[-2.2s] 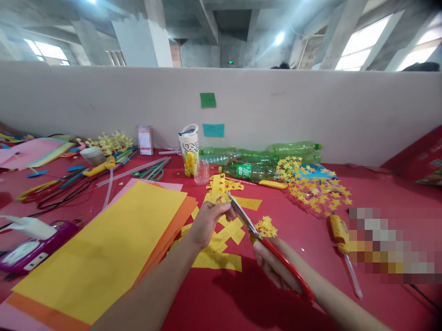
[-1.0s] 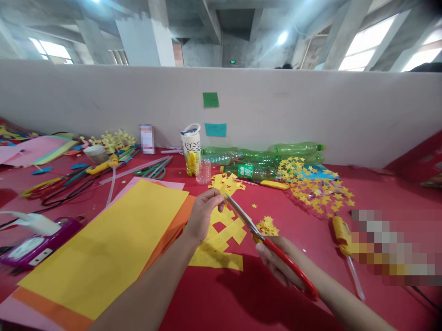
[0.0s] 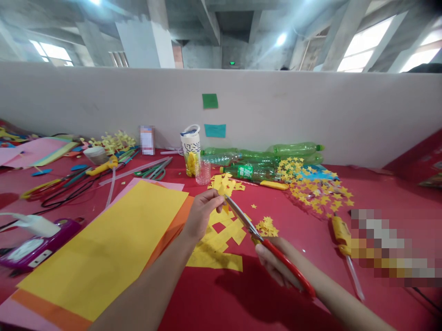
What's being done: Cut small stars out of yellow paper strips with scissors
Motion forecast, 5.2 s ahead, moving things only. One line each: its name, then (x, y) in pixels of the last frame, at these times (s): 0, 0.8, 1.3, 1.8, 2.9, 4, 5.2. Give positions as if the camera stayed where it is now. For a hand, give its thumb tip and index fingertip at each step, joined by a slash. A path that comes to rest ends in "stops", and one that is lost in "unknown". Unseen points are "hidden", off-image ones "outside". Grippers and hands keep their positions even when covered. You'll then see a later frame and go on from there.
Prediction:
yellow paper strip: (224, 198) (224, 196) (224, 194) (223, 191) (220, 186) (219, 184) (224, 191)

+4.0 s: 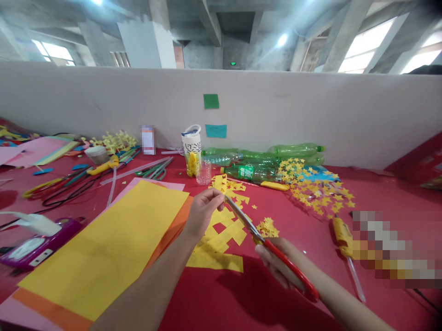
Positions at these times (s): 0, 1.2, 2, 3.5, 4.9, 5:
red-handled scissors: (265, 242) (263, 242) (261, 242) (285, 214) (265, 232) (263, 235)
yellow paper strip: (220, 185) (225, 192) (230, 208) (248, 238) (224, 196) (223, 196)
left hand: (223, 195)/(224, 204) (226, 198)/(227, 207) (228, 199)/(227, 206) (253, 228)/(254, 228) (221, 196)/(222, 201) (220, 195)/(221, 202)
right hand: (252, 246)/(269, 265) (255, 246)/(262, 267) (251, 244)/(260, 269) (270, 224)/(279, 235) (257, 245)/(272, 255) (256, 249)/(271, 257)

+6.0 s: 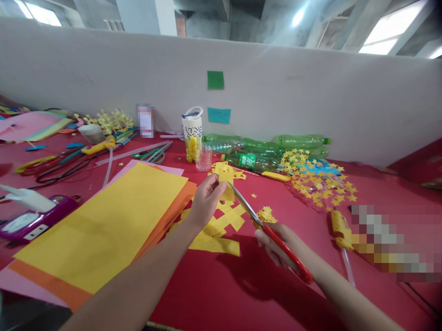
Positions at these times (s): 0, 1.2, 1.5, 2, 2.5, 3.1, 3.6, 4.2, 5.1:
yellow paper strip: (226, 188) (229, 190) (229, 190) (227, 192) (236, 189) (238, 191) (239, 190) (221, 189) (220, 186)
left hand: (227, 184)/(225, 189) (229, 187)/(232, 187) (229, 188)/(232, 188) (224, 184)/(224, 192) (229, 186)/(232, 201) (232, 189)/(235, 202) (230, 188)/(234, 200) (224, 181)/(223, 190) (223, 181)/(225, 187)

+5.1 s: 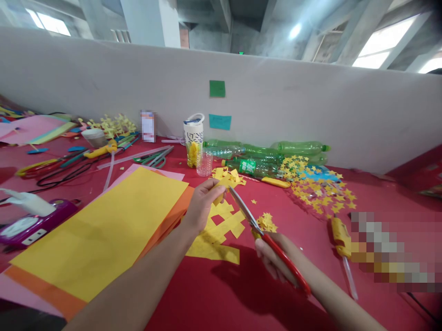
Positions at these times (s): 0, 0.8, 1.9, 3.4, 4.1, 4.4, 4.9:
yellow paper strip: (220, 192) (221, 196) (226, 199) (235, 201) (231, 192) stops
left hand: (224, 187)/(226, 193) (226, 189)/(227, 196) (227, 191)/(228, 199) (233, 195)/(234, 200) (228, 193)/(231, 193) (243, 203)/(244, 216) (225, 187)/(230, 196)
right hand: (253, 241)/(261, 259) (254, 238)/(263, 259) (254, 237)/(261, 256) (255, 236)/(260, 259) (260, 234)/(262, 257) (255, 238)/(263, 257) (252, 237)/(262, 255)

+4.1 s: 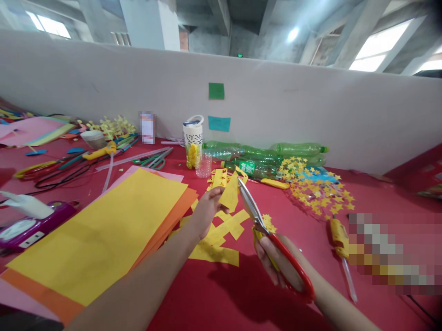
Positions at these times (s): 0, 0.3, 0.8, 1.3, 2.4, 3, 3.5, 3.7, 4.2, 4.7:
yellow paper strip: (230, 193) (228, 193) (227, 192) (218, 189) (215, 185) (216, 185) (215, 185) (215, 185) (216, 187) (217, 193)
left hand: (228, 194)/(230, 195) (242, 205)/(244, 218) (225, 189)/(229, 197) (226, 192)/(224, 195) (225, 191)/(225, 203) (225, 191)/(225, 203) (225, 191)/(225, 203) (225, 192)/(224, 204) (225, 193)/(226, 203) (228, 195)/(230, 207)
right hand: (259, 236)/(262, 258) (254, 239)/(262, 259) (252, 238)/(261, 257) (251, 241)/(262, 257) (253, 241)/(260, 260) (253, 240)/(263, 261) (252, 239)/(264, 261) (253, 239)/(264, 262) (253, 241)/(258, 260) (250, 242)/(255, 261)

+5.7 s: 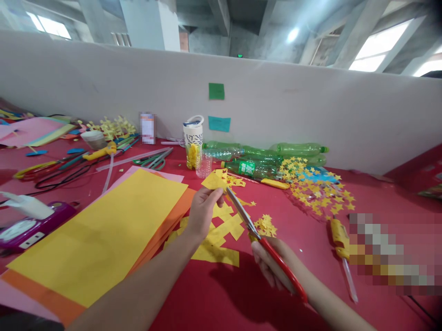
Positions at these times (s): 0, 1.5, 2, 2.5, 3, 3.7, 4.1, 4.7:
yellow paper strip: (214, 182) (224, 180) (224, 179) (219, 181) (217, 185) (217, 186) (217, 184) (224, 181)

